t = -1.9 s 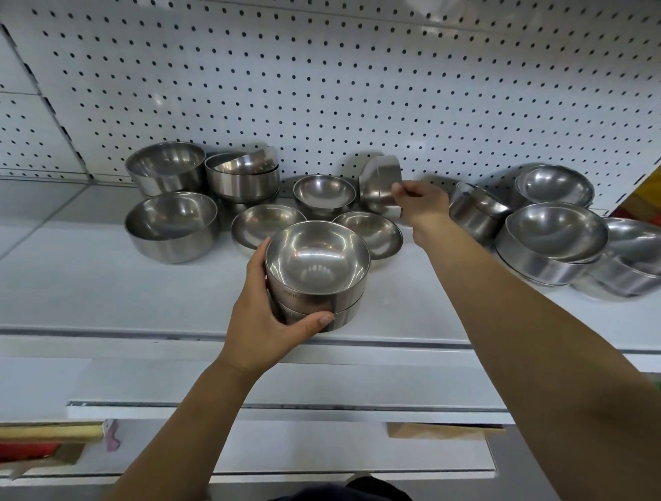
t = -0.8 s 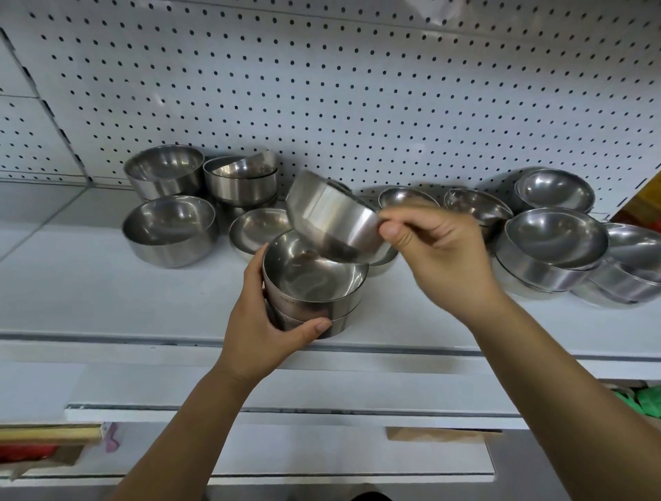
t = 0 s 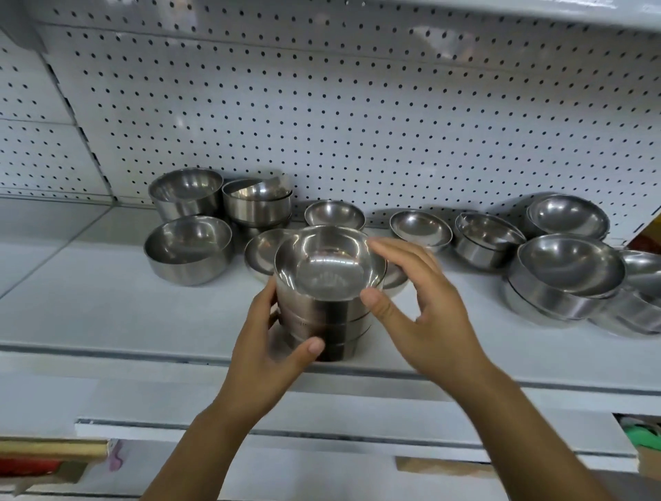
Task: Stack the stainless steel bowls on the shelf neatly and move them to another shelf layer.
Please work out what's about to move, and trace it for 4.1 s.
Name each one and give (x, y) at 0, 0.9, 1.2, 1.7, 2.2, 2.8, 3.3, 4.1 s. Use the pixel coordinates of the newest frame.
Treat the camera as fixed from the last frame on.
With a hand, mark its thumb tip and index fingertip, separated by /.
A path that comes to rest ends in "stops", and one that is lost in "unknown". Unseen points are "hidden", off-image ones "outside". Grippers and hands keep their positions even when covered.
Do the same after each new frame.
stack of deep steel bowls: (324, 333) (322, 324) (320, 324) (323, 322) (328, 327) (316, 323) (308, 322) (310, 321)
deep steel bowl: (258, 209) (258, 209) (258, 209) (258, 209) (258, 209) (258, 209) (257, 202) (256, 180)
shallow steel bowl: (263, 189) (269, 186) (271, 185) (233, 198) (236, 317) (210, 313) stops
left hand: (322, 339)/(292, 276) (266, 188)/(255, 188) (268, 186)/(259, 193) (228, 230)/(228, 225) (226, 342)/(236, 327) (207, 242)/(208, 228) (255, 200)/(245, 195) (252, 191)/(254, 193)
right hand: (361, 296)/(367, 245) (307, 338)/(356, 264) (309, 334)/(360, 263) (311, 335)/(358, 261) (314, 335)/(367, 259) (306, 327)/(368, 266) (310, 320)/(370, 264) (315, 318)/(369, 266)

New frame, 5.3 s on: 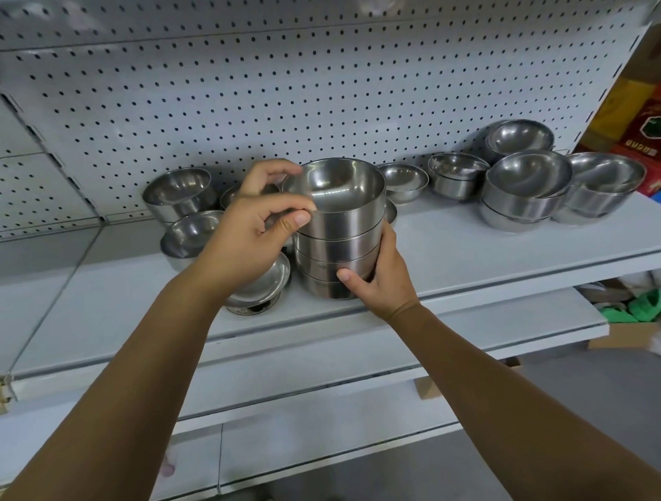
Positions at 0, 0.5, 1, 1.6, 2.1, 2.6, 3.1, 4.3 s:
stack of deep steel bowls: (334, 275) (332, 271) (333, 273) (485, 305) outside outside outside outside
deep steel bowl: (337, 247) (332, 244) (331, 247) (504, 276) outside outside outside outside
deep steel bowl: (335, 196) (332, 196) (335, 197) (532, 212) outside outside outside outside
left hand: (304, 216)/(318, 216) (324, 234)/(297, 166) (336, 241)/(302, 163) (533, 270)/(498, 161) outside outside outside outside
right hand: (336, 267)/(371, 215) (334, 276)/(381, 225) (321, 300)/(369, 237) (474, 327)/(551, 263) outside outside outside outside

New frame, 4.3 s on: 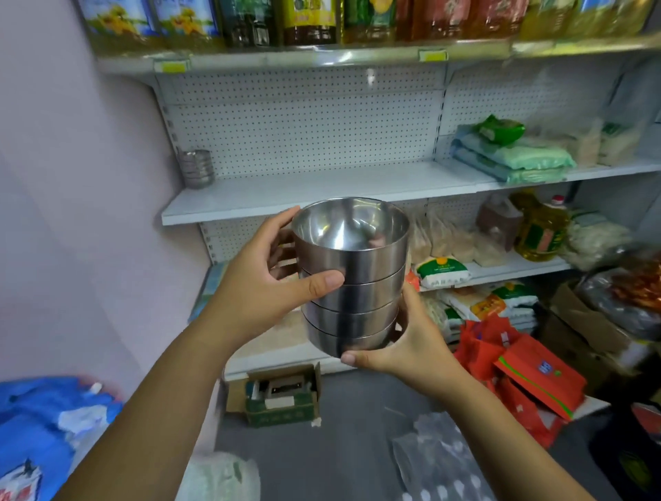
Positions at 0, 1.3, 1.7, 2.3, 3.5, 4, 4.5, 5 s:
stack of deep steel bowls: (351, 331) (357, 166) (362, 162) (360, 163) (352, 158) (352, 158) hidden hidden
deep steel bowl: (352, 296) (359, 152) (363, 150) (360, 151) (352, 146) (352, 146) hidden hidden
deep steel bowl: (351, 239) (361, 132) (365, 132) (360, 136) (350, 134) (350, 134) hidden hidden
left hand: (336, 280)/(304, 204) (352, 138)/(345, 122) (359, 142)/(354, 127) (358, 144)/(349, 129) (345, 149)/(335, 136) (322, 189)/(306, 178) (279, 277)/(249, 274) (240, 384)/(201, 422)
right hand: (345, 358)/(374, 278) (353, 177)/(372, 153) (357, 171)/(377, 151) (354, 171)/(368, 154) (355, 170)/(360, 158) (338, 184)/(334, 169) (290, 252)/(264, 239) (222, 344)/(174, 352)

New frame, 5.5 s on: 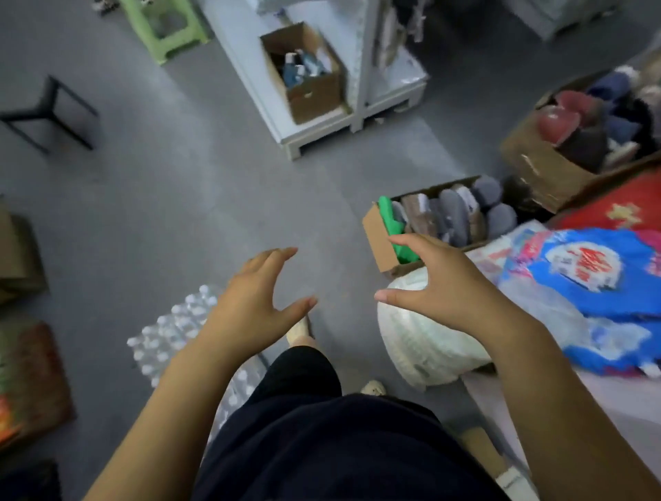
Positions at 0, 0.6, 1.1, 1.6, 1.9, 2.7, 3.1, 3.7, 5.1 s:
left hand: (307, 289)/(288, 238) (123, 78)/(92, 43) outside outside outside outside outside outside outside
right hand: (368, 284)/(378, 224) (175, 72)/(175, 30) outside outside outside outside outside outside outside

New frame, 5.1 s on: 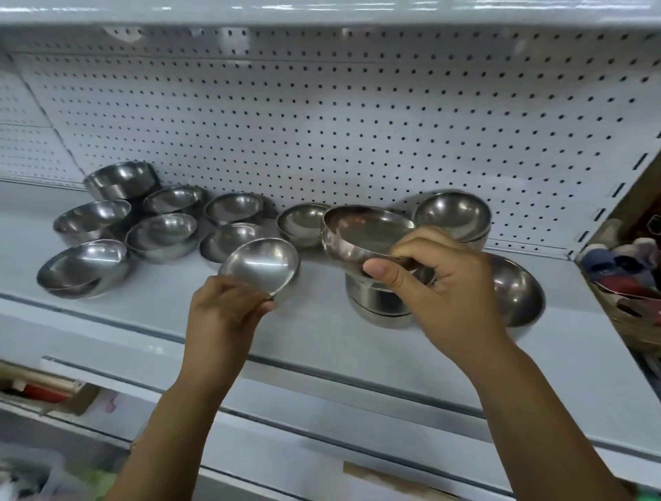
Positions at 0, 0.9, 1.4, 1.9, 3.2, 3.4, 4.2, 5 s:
shallow steel bowl: (259, 268) (258, 308) (270, 319) (277, 320) (284, 322) (281, 321) (300, 314) (300, 314)
shallow steel bowl: (370, 237) (280, 274) (281, 286) (285, 288) (292, 289) (291, 289) (300, 303) (300, 303)
shallow steel bowl: (228, 244) (228, 244) (228, 244) (228, 244) (230, 233) (235, 224) (282, 279) (300, 267)
left hand: (269, 301)/(266, 300) (238, 332)/(230, 276) (235, 319)/(241, 281) (225, 302)/(238, 282) (216, 258)/(202, 238) (206, 256)/(198, 229) (230, 297)/(243, 253) (232, 243)/(258, 234)
right hand: (372, 264)/(381, 272) (249, 301)/(266, 305) (243, 319)/(258, 321) (231, 329)/(311, 257) (239, 329)/(307, 264) (237, 330)/(306, 263) (239, 326)/(302, 269) (264, 285)/(330, 244)

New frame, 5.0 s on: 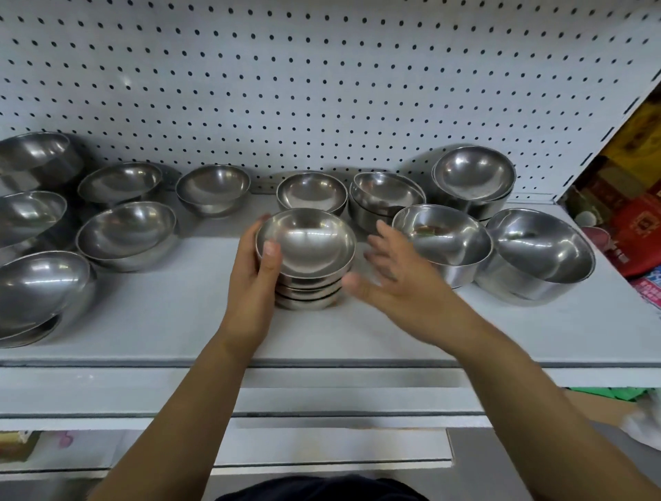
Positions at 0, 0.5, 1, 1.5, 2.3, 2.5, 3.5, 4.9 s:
shallow steel bowl: (473, 174) (481, 173) (470, 175) (488, 141) (355, 211) (346, 226) (350, 234) (350, 234)
shallow steel bowl: (386, 192) (386, 192) (386, 192) (386, 192) (386, 192) (386, 192) (377, 189) (339, 172)
left hand: (274, 236)/(277, 217) (298, 232)/(309, 217) (290, 231)/(320, 218) (297, 233)/(318, 220) (293, 232)/(313, 220) (293, 237)/(316, 225) (293, 215)/(335, 216) (292, 217)/(328, 222)
right hand: (343, 285)/(374, 219) (504, 165)/(508, 168) (502, 165)/(509, 167) (523, 130)/(526, 147) (398, 193)/(404, 207) (390, 207)/(400, 222) (364, 176)/(386, 192) (369, 190)/(373, 195)

